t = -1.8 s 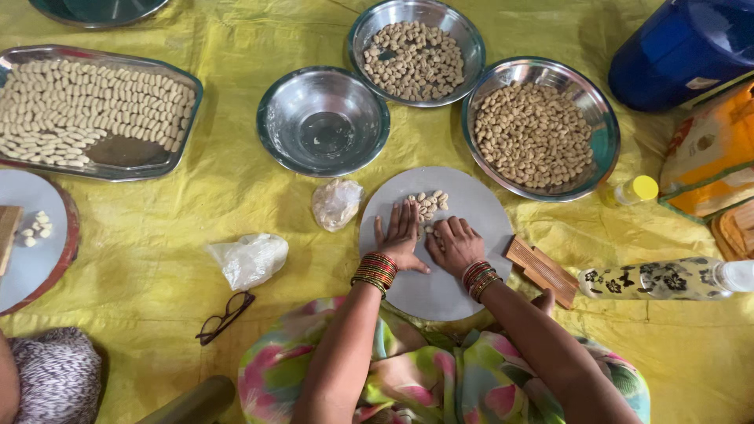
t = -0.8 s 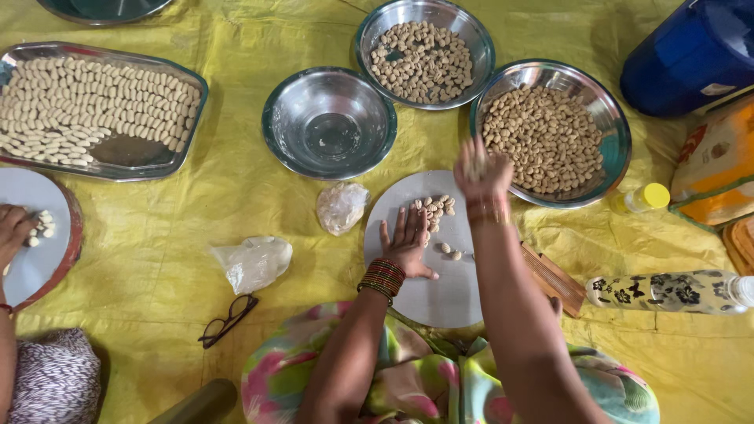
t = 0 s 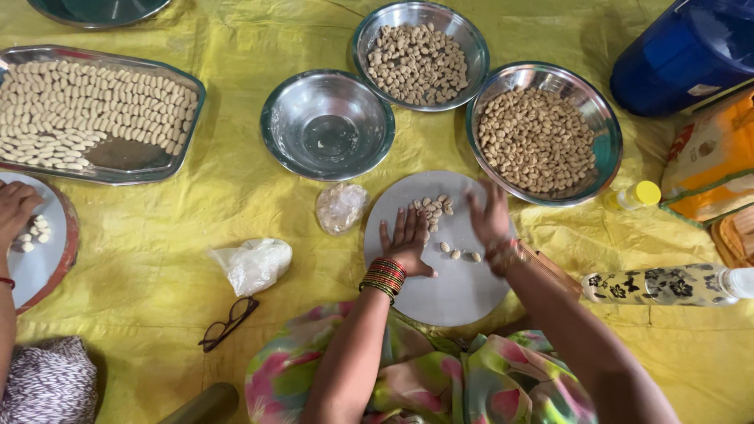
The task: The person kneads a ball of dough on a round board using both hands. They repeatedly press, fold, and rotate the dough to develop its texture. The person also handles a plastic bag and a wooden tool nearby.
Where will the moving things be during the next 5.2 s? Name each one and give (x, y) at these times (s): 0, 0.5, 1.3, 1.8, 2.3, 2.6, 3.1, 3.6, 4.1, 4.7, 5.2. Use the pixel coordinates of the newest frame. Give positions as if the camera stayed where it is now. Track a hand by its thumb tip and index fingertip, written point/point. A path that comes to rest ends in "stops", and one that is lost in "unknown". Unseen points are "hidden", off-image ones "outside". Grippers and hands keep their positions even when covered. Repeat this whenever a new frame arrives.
handful of small dough pieces: (434, 210) (433, 213) (424, 220) (449, 216) (479, 182) (461, 56) hidden hidden hidden hidden hidden
few small dough pieces: (457, 253) (457, 253) (457, 253) (457, 253) (457, 253) (457, 253) (457, 253) (441, 226) (462, 225) (467, 235) (465, 237)
left hand: (435, 280)/(422, 210) (437, 265)/(418, 201) (408, 232)/(401, 184) (410, 230)/(408, 190) (410, 228)/(414, 197) (416, 235)/(415, 197) (412, 231)/(413, 182) (413, 225)/(409, 181) (409, 232)/(402, 181) (410, 234)/(410, 185) (412, 234)/(413, 193)
right hand: (468, 194)/(482, 177) (420, 258)/(451, 201) (421, 220)/(429, 215) (442, 204)/(448, 209) (499, 162)/(484, 168) (527, 15)/(506, 37) (462, 209)/(483, 184) (413, 234)/(420, 204) (436, 228)/(441, 221) (441, 230)/(449, 233) (442, 227)/(451, 236)

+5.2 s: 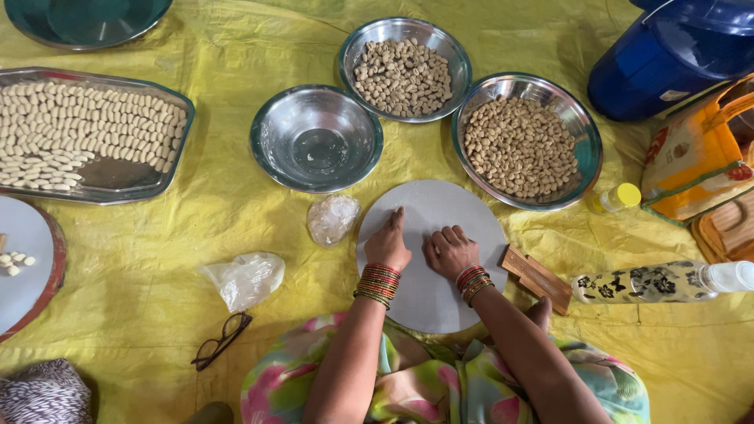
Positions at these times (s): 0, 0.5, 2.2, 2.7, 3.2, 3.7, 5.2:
ball of dough: (332, 221) (332, 221) (332, 221) (332, 221) (337, 221) (351, 223) (427, 235)
clear plastic bag: (333, 219) (333, 219) (333, 219) (333, 219) (340, 216) (344, 207) (442, 230)
left hand: (400, 246)/(399, 206) (402, 247)/(401, 207) (405, 247)/(404, 210) (387, 220)/(384, 193) (348, 229)/(313, 200) (343, 213)/(332, 208) (436, 232)/(438, 220)
right hand: (429, 238)/(438, 246) (437, 234)/(444, 243) (521, 185)/(525, 174) (515, 279)/(520, 246) (518, 257)/(540, 233) (515, 259)/(525, 236) (447, 243)/(450, 238)

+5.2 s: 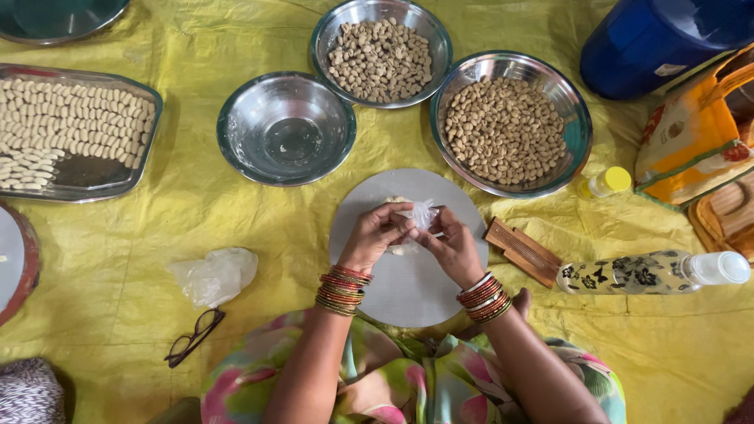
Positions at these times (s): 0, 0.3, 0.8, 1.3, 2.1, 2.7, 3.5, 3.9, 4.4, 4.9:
ball of dough: (398, 224) (400, 224) (389, 221) (389, 221) (397, 227) (430, 215) (456, 195) (443, 198) (401, 250) (389, 283)
clear plastic bag: (415, 218) (419, 215) (415, 210) (428, 220) (439, 240) (471, 246) (466, 226) (455, 231) (410, 249) (348, 230)
left hand: (407, 221)/(411, 207) (418, 237)/(410, 209) (384, 220)/(384, 215) (406, 215)/(404, 221) (473, 278)/(472, 274) (472, 283)/(473, 282) (434, 238)/(431, 239) (435, 252)/(425, 225) (389, 212)/(383, 217) (320, 198)/(322, 207)
right hand: (421, 231)/(425, 225) (431, 230)/(425, 229) (454, 207)/(460, 210) (418, 245)/(414, 236) (406, 257)/(407, 229) (441, 212)/(436, 205) (467, 207)/(460, 187) (444, 221)/(452, 193) (399, 267)/(394, 250) (406, 298)/(405, 269)

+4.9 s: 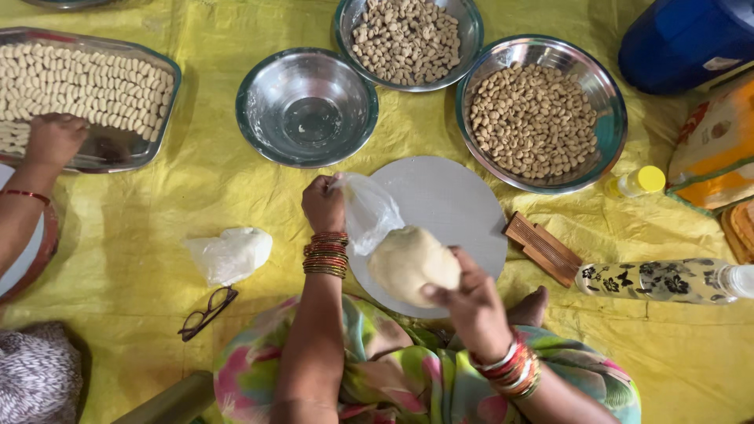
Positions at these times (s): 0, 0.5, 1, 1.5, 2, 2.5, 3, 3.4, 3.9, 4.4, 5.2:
ball of dough: (412, 266) (490, 213) (436, 230) (436, 230) (436, 230) (435, 223) (428, 215) (432, 209) (427, 207) (432, 238) (427, 233)
clear plastic bag: (369, 212) (353, 183) (419, 186) (447, 199) (446, 211) (402, 184) (356, 178) (359, 181) (328, 190) (326, 199) (334, 189)
left hand: (342, 178)/(343, 188) (308, 184)/(302, 174) (376, 187)/(367, 169) (438, 217)/(409, 165) (408, 210)/(401, 165) (381, 213)/(372, 187) (354, 204)/(339, 193) (345, 201)/(333, 197) (339, 209)/(319, 209) (349, 216)/(328, 214) (351, 220)/(329, 175)
right hand: (429, 283)/(428, 253) (473, 242)/(489, 214) (461, 223)/(469, 191) (457, 214)/(465, 197) (478, 212)/(480, 205) (441, 231)/(441, 188) (398, 242)/(413, 205) (392, 209)/(406, 201) (402, 182)/(411, 173) (420, 263)/(422, 246) (406, 225)/(423, 225)

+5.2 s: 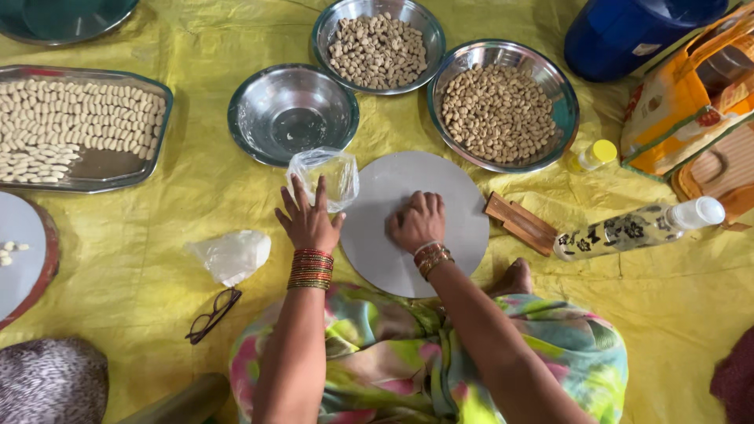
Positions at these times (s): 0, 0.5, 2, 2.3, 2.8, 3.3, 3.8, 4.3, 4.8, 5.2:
ball of dough: (412, 224) (415, 193) (405, 198) (418, 204) (412, 210) (405, 189) (406, 190) (400, 225) (406, 170) (430, 174)
left hand: (342, 216)/(319, 175) (364, 235)/(340, 182) (378, 249)/(351, 202) (380, 249)/(350, 203) (379, 247)/(350, 200) (377, 245)/(348, 199) stops
right hand: (393, 217)/(408, 217) (400, 160)/(408, 171) (392, 169)/(402, 179) (423, 169)/(418, 178) (398, 237)/(399, 213) (393, 169)/(402, 175) (381, 186)/(392, 174) (384, 229)/(394, 211) (397, 147)/(411, 154) (442, 145)/(434, 156)

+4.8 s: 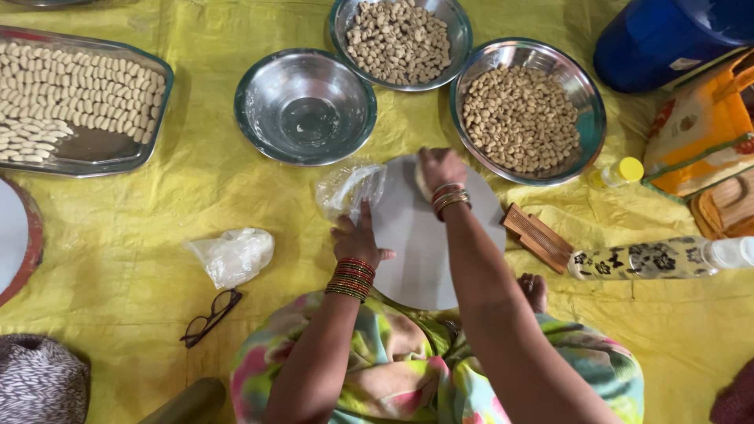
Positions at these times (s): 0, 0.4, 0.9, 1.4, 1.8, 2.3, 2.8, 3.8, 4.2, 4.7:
ball of dough: (431, 177) (455, 181) (454, 240) (455, 189) (462, 192) (463, 229) (468, 259) (457, 247) stops
right hand: (423, 150)/(435, 157) (470, 151)/(459, 160) (454, 231)/(464, 222) (433, 169)/(444, 183) (464, 155)/(462, 169) (464, 233)/(460, 220) (524, 180)/(599, 137) (447, 283)/(428, 258) (441, 300)/(412, 272) (434, 300)/(405, 273)

